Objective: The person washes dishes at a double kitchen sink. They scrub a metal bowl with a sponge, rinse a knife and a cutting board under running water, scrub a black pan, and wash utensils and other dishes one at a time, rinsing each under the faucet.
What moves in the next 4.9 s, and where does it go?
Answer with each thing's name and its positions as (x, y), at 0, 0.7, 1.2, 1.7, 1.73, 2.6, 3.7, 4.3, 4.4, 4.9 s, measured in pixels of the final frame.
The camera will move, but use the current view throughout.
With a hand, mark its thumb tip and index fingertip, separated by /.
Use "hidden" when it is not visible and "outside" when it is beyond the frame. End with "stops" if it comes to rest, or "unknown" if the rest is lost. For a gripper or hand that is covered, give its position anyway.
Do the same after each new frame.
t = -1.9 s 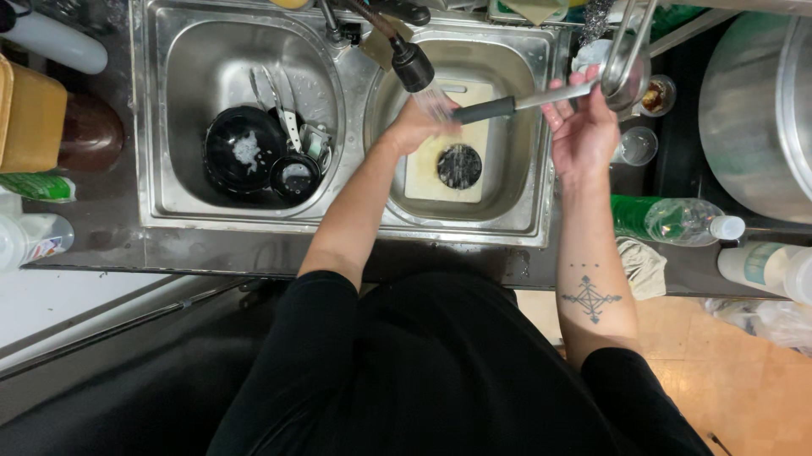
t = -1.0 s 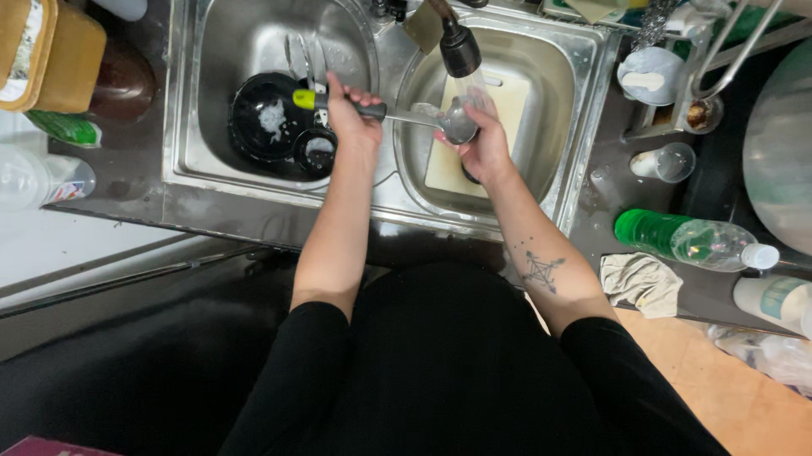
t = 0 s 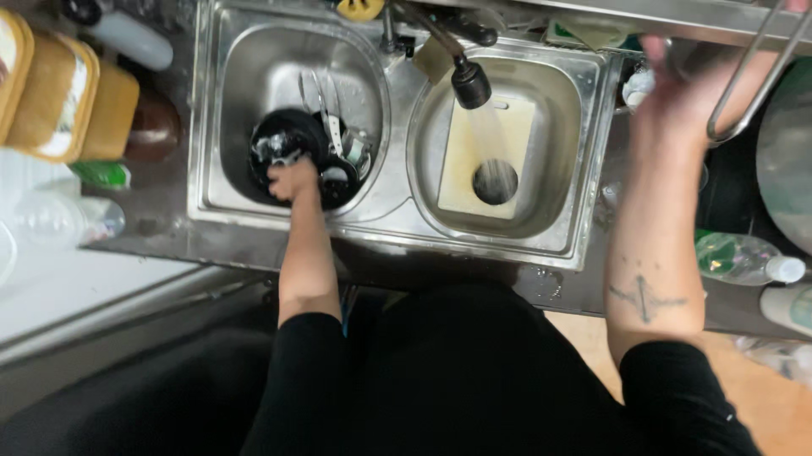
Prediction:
black round pan: (288, 146) (292, 143) (322, 119) (478, 147) stops
small black cup: (495, 182) (495, 182) (495, 182) (506, 196) (508, 199) (521, 178) hidden hidden hidden hidden
white-handled knife: (332, 117) (332, 117) (332, 117) (332, 117) (332, 117) (332, 117) (332, 117) (308, 108) (305, 105) (486, 127)
black and grey kitchen scissors: hidden hidden hidden hidden hidden hidden hidden (341, 160) (337, 165) (468, 201)
left hand: (305, 156)/(270, 167) (298, 164)/(295, 166) (310, 160)/(287, 147) (456, 159)/(431, 144) (458, 158)/(430, 143) (328, 168)/(311, 164) (351, 119)/(331, 130) (332, 125)/(321, 130) (330, 130)/(322, 133) (478, 159)/(470, 164)

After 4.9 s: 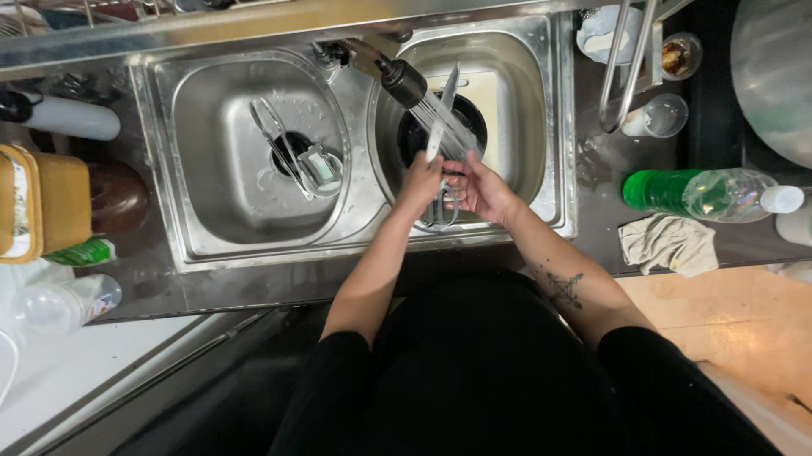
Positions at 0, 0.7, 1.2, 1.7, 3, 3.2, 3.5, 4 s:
small black cup: (292, 152) (292, 152) (292, 152) (292, 152) (292, 152) (292, 152) (319, 141) (303, 145)
white-handled knife: (443, 114) (436, 160) (436, 160) (436, 160) hidden hidden hidden hidden
black and grey kitchen scissors: (440, 196) (466, 154) (469, 165) hidden (477, 153) (478, 159) (470, 157) (457, 135)
small clear glass jar: (320, 168) (320, 168) (320, 159) (315, 132) (425, 151) stops
metal tongs: (282, 147) (282, 147) (282, 147) (282, 147) (284, 144) (301, 144) (323, 133) (307, 148)
left hand: (440, 151)/(435, 157) (399, 147)/(396, 141) (343, 159)/(296, 143) (345, 146)/(292, 112) (333, 160)/(288, 149) (339, 143)/(308, 144) (332, 114)/(334, 123) (341, 153)/(325, 152)
right hand: (466, 152)/(440, 164) (474, 144)/(473, 131) (475, 156)/(472, 145) (425, 186)/(455, 152) (489, 151)/(496, 148) (484, 162)/(489, 160) (475, 155)/(470, 159) (456, 135)/(455, 144)

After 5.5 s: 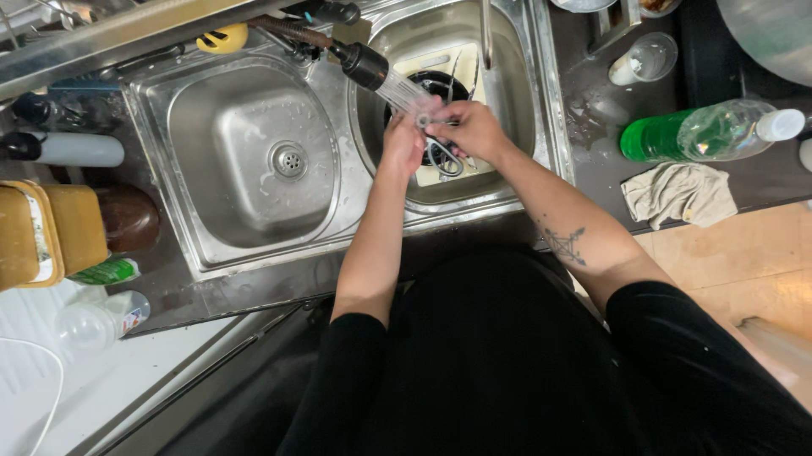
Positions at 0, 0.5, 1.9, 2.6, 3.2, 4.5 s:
black and grey kitchen scissors: (429, 125) (461, 96) (320, 176) (391, 136) (329, 182) (416, 123)
faucet with black spray head: (364, 66) (364, 66) (367, 63) (357, 80) (270, 109) (360, 80)
left hand: (416, 94)/(431, 88) (439, 83)/(433, 54) (284, 174)/(291, 166) (366, 116)/(375, 111) (293, 178)/(300, 168) (383, 99)/(386, 93)
right hand: (431, 129)/(434, 124) (498, 88)/(485, 85) (372, 35)/(328, 45) (354, 86)/(354, 63) (250, 118)/(240, 84) (423, 89)/(431, 97)

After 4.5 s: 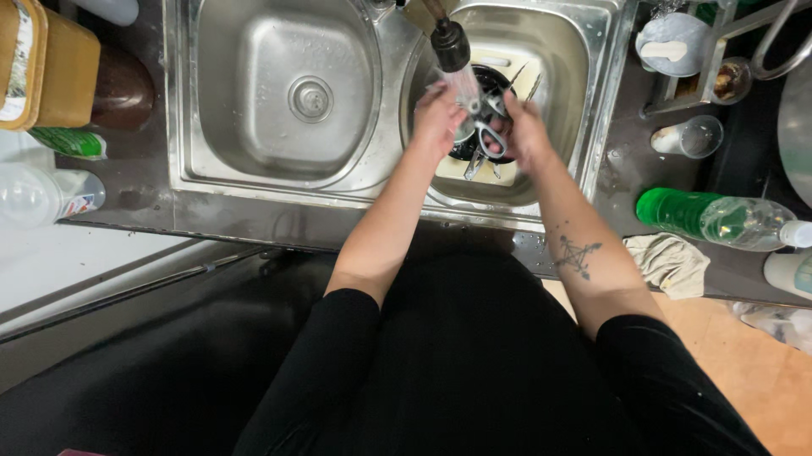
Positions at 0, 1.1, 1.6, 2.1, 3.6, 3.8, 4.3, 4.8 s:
black and grey kitchen scissors: (480, 111) (527, 99) hidden hidden hidden hidden hidden hidden
left hand: (458, 75)/(461, 70) (478, 70)/(483, 62) (442, 97)/(449, 91) (444, 93)/(455, 85) (472, 134)/(471, 124) (466, 141)/(465, 128) (463, 152)/(459, 141) (462, 145)/(454, 133)
right hand: (505, 81)/(504, 92) (588, 87)/(577, 89) unknown

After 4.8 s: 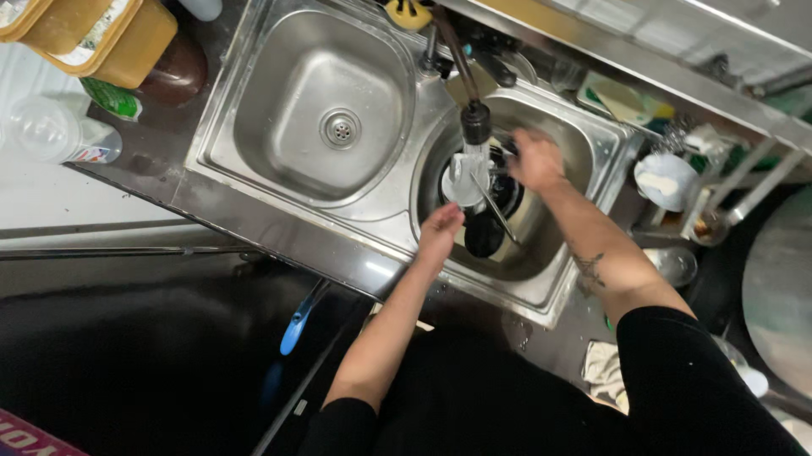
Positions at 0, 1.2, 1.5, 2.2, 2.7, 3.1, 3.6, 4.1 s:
black and grey kitchen scissors: hidden (491, 179) (433, 149) (461, 160) (673, 146) hidden hidden hidden
metal tongs: (496, 203) (496, 203) (496, 203) (496, 203) (496, 203) (496, 203) (496, 182) (500, 181)
left hand: (464, 209)/(460, 196) (471, 117)/(491, 113) (388, 119)/(410, 108) (425, 132)/(435, 126) (467, 134)/(476, 125) (445, 149)/(460, 143) (468, 163)/(461, 154) (494, 164)/(488, 148)
right hand: (505, 158)/(509, 130) (514, 177)/(503, 171) (476, 130)/(454, 132) (485, 152)/(493, 146) (717, 128)/(724, 118) unknown

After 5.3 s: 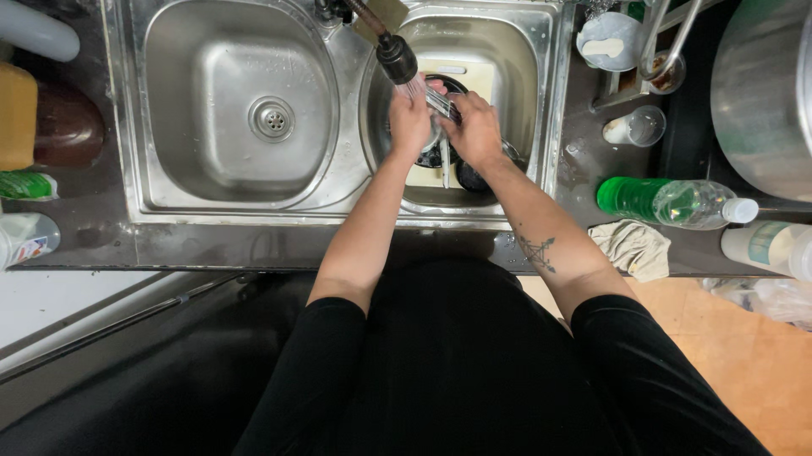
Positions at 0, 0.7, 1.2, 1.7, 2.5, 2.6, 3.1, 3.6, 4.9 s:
metal tongs: (461, 117) (383, 100) (376, 95) (392, 86) (471, 89) (466, 89) (320, 116) (442, 103) (450, 123)
left hand: (423, 75)/(426, 64) (298, 60)/(315, 69) (396, 82)/(390, 77) (419, 83)/(408, 71) (409, 75)/(427, 72) (395, 72)/(414, 67) (245, 119)/(271, 107) (414, 81)/(419, 81) (448, 93)/(443, 94)
right hand: (439, 118)/(445, 94) (419, 119)/(423, 96) (419, 114)/(413, 119) (446, 123)/(429, 113) (525, 77)/(521, 76) (520, 72)/(514, 75) (356, 95)/(361, 78) (521, 85)/(513, 87) (499, 128)/(478, 136)

